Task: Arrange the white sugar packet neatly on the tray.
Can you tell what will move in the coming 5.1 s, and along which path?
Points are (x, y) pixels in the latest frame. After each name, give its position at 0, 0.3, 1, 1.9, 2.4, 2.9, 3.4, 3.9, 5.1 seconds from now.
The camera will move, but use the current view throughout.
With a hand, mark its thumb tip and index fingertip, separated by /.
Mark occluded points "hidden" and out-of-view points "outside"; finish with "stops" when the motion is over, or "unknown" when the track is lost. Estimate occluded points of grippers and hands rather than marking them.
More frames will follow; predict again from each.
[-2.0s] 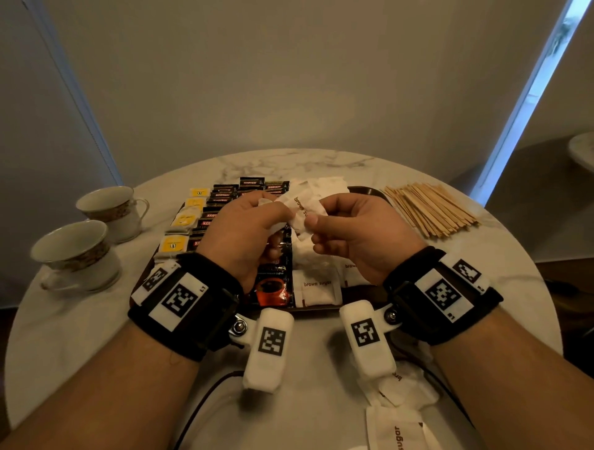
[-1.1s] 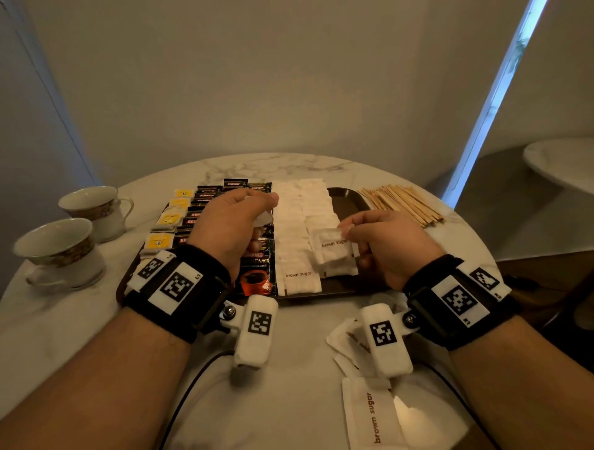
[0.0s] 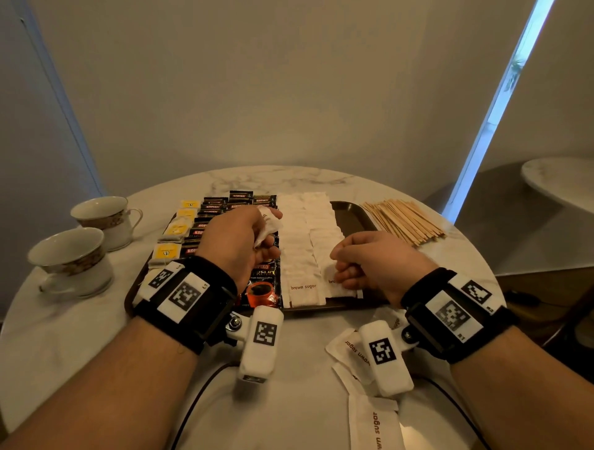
white sugar packet: (266, 225) (285, 225) (294, 224) (329, 255) (338, 276) (342, 289) stops
left hand: (260, 227)/(282, 218) (285, 222)/(286, 205) (295, 228)/(301, 197) (296, 233)/(290, 218) (287, 222)/(285, 216) (292, 225)/(292, 220) (290, 224)/(291, 220) (283, 222)/(286, 216) (218, 203)/(185, 191)
right hand: (334, 255)/(331, 257) (295, 219)/(297, 225) (300, 214)/(294, 217) (340, 248)/(332, 244) (349, 275)/(343, 272) (355, 247)/(349, 244) (331, 263)/(324, 271) (370, 206)/(359, 215) (346, 165)/(336, 192)

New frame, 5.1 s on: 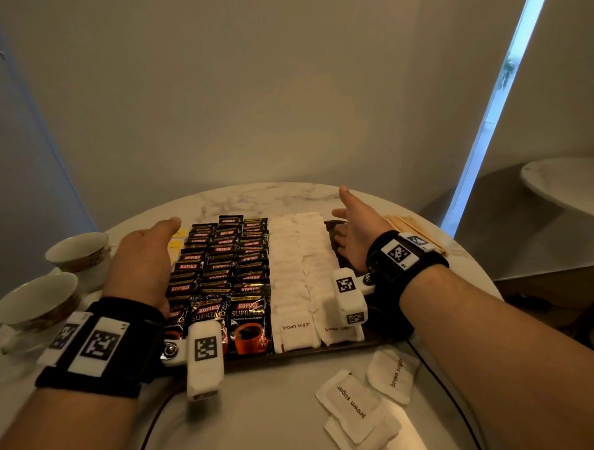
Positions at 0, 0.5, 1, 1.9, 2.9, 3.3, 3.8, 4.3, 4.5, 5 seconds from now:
white sugar packet: hidden hidden hidden hidden hidden hidden (279, 250) (273, 255) (280, 257) (292, 295)
white sugar packet: hidden hidden hidden hidden hidden hidden (255, 277) (248, 286) (246, 289) (232, 279)
white sugar packet: hidden hidden hidden hidden hidden hidden (245, 247) (242, 252) (242, 253) (223, 244)
white sugar packet: hidden hidden hidden hidden hidden hidden (226, 248) (223, 253) (223, 253) (203, 245)
left hand: (201, 238)/(167, 224) (175, 223)/(175, 235) (163, 240)/(162, 232) outside/(366, 378) (272, 329)/(292, 316) (272, 237)/(270, 254) (269, 258)/(259, 240) (268, 268)/(252, 246) (265, 270)/(251, 250) (247, 253)/(235, 239)
right hand: (337, 187)/(329, 213) (328, 183)/(330, 202) (326, 175)/(327, 196) (384, 362)/(383, 345) (334, 403)/(346, 384) (277, 274)/(278, 275) (274, 258)/(269, 232) (280, 242)/(279, 234) (290, 248)/(285, 238) (297, 276)/(288, 276)

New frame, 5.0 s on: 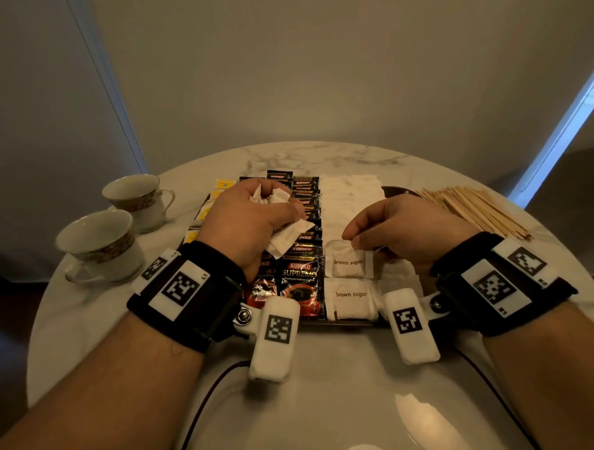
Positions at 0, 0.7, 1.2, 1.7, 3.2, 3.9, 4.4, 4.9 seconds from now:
white sugar packet: (289, 236) (295, 236) (295, 238) (321, 231) (393, 264) stops
white sugar packet: (279, 197) (281, 198) (283, 200) (298, 195) (293, 212) (307, 213) (311, 191) (324, 211)
white sugar packet: (258, 196) (260, 197) (260, 199) (275, 200) (277, 201) (277, 200) (271, 195) (279, 202)
left hand: (304, 210)/(292, 193) (295, 219)/(293, 195) (295, 217)/(292, 194) (313, 204)/(305, 187) (314, 208)/(315, 207) (307, 212)/(310, 198) (315, 211)/(297, 190) (307, 195)/(309, 207)
right hand: (354, 242)/(346, 240) (352, 222)/(344, 233) (353, 217)/(352, 230) (323, 226)/(326, 232) (403, 262)/(405, 252) (358, 200)/(351, 202) (330, 193)/(328, 194) (317, 223)/(324, 216)

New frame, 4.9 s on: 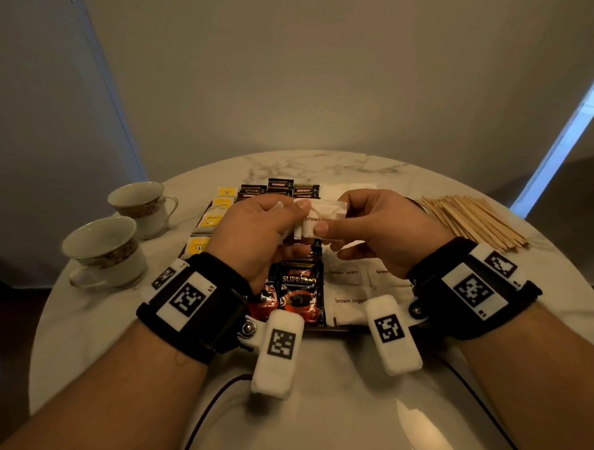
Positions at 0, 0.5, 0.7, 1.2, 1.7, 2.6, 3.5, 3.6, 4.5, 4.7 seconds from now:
white sugar packet: (322, 219) (343, 234) (346, 240) (343, 249) stops
white sugar packet: (279, 210) (269, 209) (269, 209) (267, 207) (281, 208) (311, 204) (329, 216) (345, 215) (385, 242) (385, 245)
left hand: (306, 203)/(309, 215) (290, 208)/(293, 203) (293, 211)/(293, 203) (289, 211)/(286, 198) (289, 202)/(295, 196) (322, 216)/(316, 202) (312, 218)/(317, 192) (321, 224)/(324, 194) (345, 251)/(349, 249) (350, 249)/(357, 241)
right hand: (317, 231)/(323, 224) (352, 227)/(347, 226) (360, 232)/(349, 232) (360, 218)/(354, 217) (331, 205)/(328, 209) (329, 198)/(329, 201) (343, 205)/(340, 205) (361, 205)/(358, 205) (398, 240)/(394, 235) (405, 228)/(401, 225)

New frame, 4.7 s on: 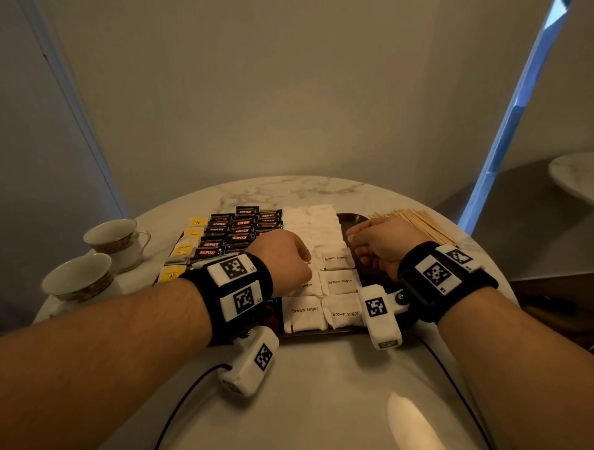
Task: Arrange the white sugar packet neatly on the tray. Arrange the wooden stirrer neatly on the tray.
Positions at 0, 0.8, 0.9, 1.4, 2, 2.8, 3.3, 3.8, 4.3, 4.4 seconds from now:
brown tray of packets: (274, 266) (274, 266) (274, 266) (274, 266) (274, 267) (269, 219) (268, 215) (276, 244) (286, 260) (286, 260)
pile of wooden stirrers: (420, 227) (420, 227) (420, 227) (420, 227) (401, 242) (392, 228) (368, 268) (276, 357) (260, 372) (255, 369)
left hand: (304, 265)/(311, 258) (330, 296)/(337, 292) (330, 297)/(336, 293) (321, 309)/(332, 298) (275, 324)/(265, 320) (269, 247)/(261, 244) (265, 235)/(255, 238) (267, 278)/(258, 279) (252, 303)/(270, 302) (229, 291)/(255, 290)
right hand: (351, 243)/(348, 240) (358, 229)/(342, 237) (362, 233)/(354, 241) (371, 239)/(365, 241) (395, 226)/(405, 223) (386, 228)/(409, 218) (376, 292)/(370, 247) (291, 410)/(250, 343) outside/(245, 366) (242, 436)/(245, 368)

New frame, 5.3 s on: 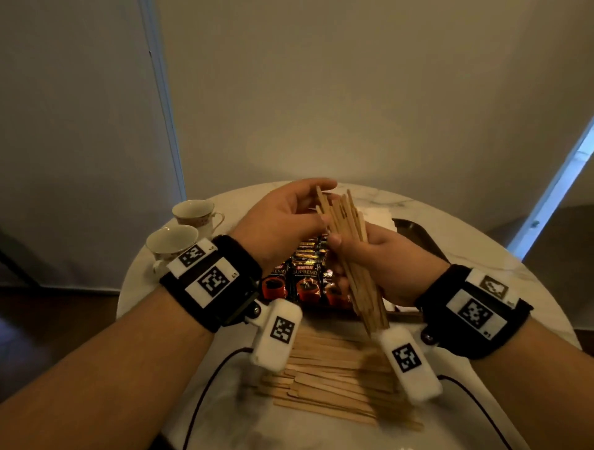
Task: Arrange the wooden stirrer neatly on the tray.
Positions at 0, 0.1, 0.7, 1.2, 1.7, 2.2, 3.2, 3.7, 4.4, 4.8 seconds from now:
bundle of wooden stirrers: (354, 260) (357, 244) (353, 167) (306, 190) (309, 186) (292, 215) (273, 182) (282, 183) (288, 191) (285, 192)
left hand: (321, 221)/(332, 185) (329, 204)/(340, 165) (289, 174)/(329, 202) (282, 193)/(310, 199) (266, 185)/(306, 194) (300, 181)/(311, 175) (240, 152)/(256, 174) (270, 164)/(276, 169) (268, 159)/(281, 179) (266, 160)/(264, 182)
right hand: (329, 237)/(322, 239) (335, 219)/(327, 224) (340, 131)/(347, 165) (278, 181)/(285, 180) (278, 177)/(291, 184) (272, 239)/(271, 234) (287, 164)/(287, 173) (291, 161)/(303, 176) (297, 158)/(306, 179) (290, 161)/(301, 180)

